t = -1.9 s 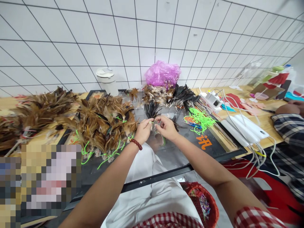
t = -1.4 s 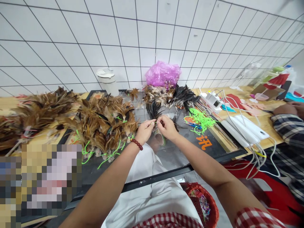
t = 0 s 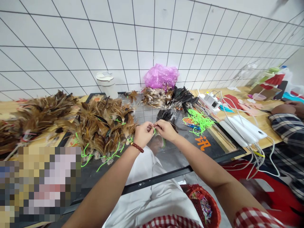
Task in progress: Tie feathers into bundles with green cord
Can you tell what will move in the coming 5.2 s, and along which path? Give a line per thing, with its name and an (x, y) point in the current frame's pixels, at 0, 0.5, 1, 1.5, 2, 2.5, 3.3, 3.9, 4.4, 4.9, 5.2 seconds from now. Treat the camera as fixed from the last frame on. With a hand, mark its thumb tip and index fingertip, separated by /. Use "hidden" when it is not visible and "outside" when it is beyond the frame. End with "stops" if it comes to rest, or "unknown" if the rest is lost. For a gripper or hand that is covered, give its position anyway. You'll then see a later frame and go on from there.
black feather bundle with green cord: (164, 118) (163, 117) (163, 117) (161, 117) (161, 116) (162, 116) (155, 118) (151, 119) (153, 118) stops
left hand: (153, 129)/(154, 128) (153, 130)/(156, 130) (153, 133)/(155, 130) (153, 132)/(155, 129) (153, 131)/(153, 125) (155, 127)/(154, 128) (159, 128)/(153, 130) (159, 133)/(154, 130) (154, 129)/(152, 127) stops
right hand: (156, 127)/(153, 129) (156, 129)/(155, 131) (158, 130)/(156, 131) (158, 133)/(158, 133) (158, 135)/(156, 128) (158, 123)/(159, 124) (157, 129)/(160, 131) (157, 130)/(157, 131) stops

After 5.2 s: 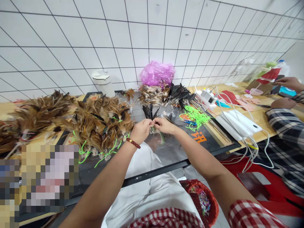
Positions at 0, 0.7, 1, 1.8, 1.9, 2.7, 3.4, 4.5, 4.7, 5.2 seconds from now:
black feather bundle with green cord: (150, 114) (151, 113) (151, 112) (152, 112) (152, 112) (142, 114) (144, 115) (148, 113) (144, 112) (143, 114)
left hand: (150, 125)/(152, 125) (147, 129)/(149, 127) (147, 128)/(150, 123) (147, 126)/(149, 120) (148, 125)/(148, 119) (146, 124)/(147, 120) (153, 124)/(152, 127) (149, 120)/(148, 123) (154, 126)/(153, 125) (151, 122)/(151, 122)
right hand: (154, 126)/(153, 127) (155, 122)/(155, 122) (155, 120)/(153, 119) (153, 128)/(151, 125) (151, 128)/(151, 125) (158, 118)/(158, 119) (152, 120)/(153, 122) (156, 118)/(157, 121) (151, 122)/(151, 125) (153, 122)/(149, 119)

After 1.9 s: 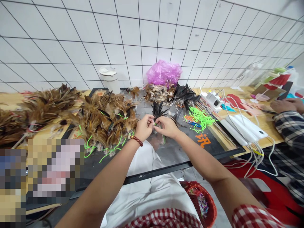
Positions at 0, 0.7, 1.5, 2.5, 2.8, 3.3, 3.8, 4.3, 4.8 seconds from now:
black feather bundle with green cord: (158, 111) (148, 112) (150, 114) (153, 111) (150, 111) (149, 112) stops
left hand: (153, 124)/(153, 118) (151, 122)/(152, 119) (159, 123)/(157, 126) (154, 119)/(153, 122) (159, 125)/(158, 124) (156, 122)/(156, 121) (158, 126)/(157, 125) (155, 124)/(153, 124) (157, 126)/(152, 122)
right hand: (155, 127)/(156, 125) (163, 117)/(163, 119) (157, 119)/(158, 121) (161, 117)/(162, 120) (157, 121)/(157, 124) (158, 121)/(154, 118) (158, 122)/(155, 122) (157, 124)/(158, 126) (160, 122)/(158, 122)

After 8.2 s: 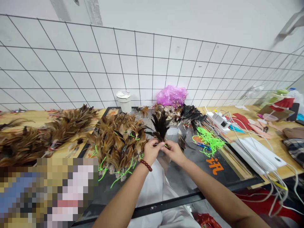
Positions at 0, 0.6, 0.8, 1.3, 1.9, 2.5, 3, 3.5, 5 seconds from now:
black feather bundle with green cord: (161, 128) (149, 109) (146, 108) (143, 111) stops
small bunch of black feathers: (182, 142) (182, 142) (182, 142) (182, 142) (174, 140) (163, 128) (167, 128) (160, 129) (161, 127)
left hand: (163, 143)/(161, 146) (158, 141)/(155, 137) (159, 142)/(155, 137) (160, 142)/(156, 137) (162, 144)/(164, 139) (166, 134)/(169, 139) (167, 136)/(170, 141) stops
right hand: (161, 147)/(163, 149) (153, 125)/(154, 122) (148, 120)/(149, 117) (180, 127)/(179, 127) (177, 142)/(177, 143) (178, 127)/(176, 129) (163, 130)/(161, 135) (164, 146)/(169, 124) (189, 121)/(187, 121)

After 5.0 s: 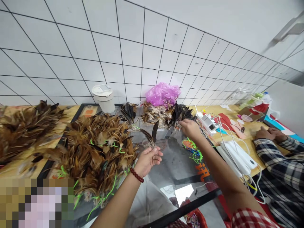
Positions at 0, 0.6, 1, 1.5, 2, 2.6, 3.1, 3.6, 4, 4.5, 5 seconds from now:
small bunch of black feathers: (152, 136) (147, 136) (146, 137) (151, 138) (150, 138) (166, 142) (152, 140) (158, 143) (165, 143) (161, 142) (150, 137)
left hand: (159, 148)/(159, 150) (157, 147)/(157, 148) (155, 147)/(157, 149) (159, 149)/(159, 152) (158, 149)/(158, 151) (162, 153)/(164, 157) (158, 151)/(158, 152) (164, 158)/(162, 165) (164, 160)/(165, 167) (164, 155)/(163, 159) (157, 148)/(157, 151)
right hand: (181, 126)/(178, 125) (166, 149)/(170, 148) (164, 144)/(167, 147) (156, 146)/(157, 147) (157, 153)/(158, 140) (160, 149)/(161, 150) (155, 162)/(158, 138) (162, 151)/(159, 150) (163, 155)/(163, 155) (161, 149)/(164, 149) (166, 148)/(166, 150)

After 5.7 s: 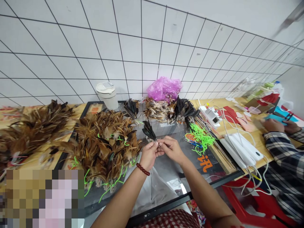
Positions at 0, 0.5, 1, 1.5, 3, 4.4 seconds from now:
small bunch of black feathers: (150, 132) (149, 131) (149, 130) (150, 130) (152, 130) (156, 135)
large handful of loose black feathers: (188, 111) (188, 111) (187, 108) (175, 126) stops
right hand: (160, 144)/(156, 144) (184, 117)/(186, 120) (184, 113)/(187, 115) (176, 138)/(178, 142) (182, 135)/(183, 141) (166, 150)/(164, 150)

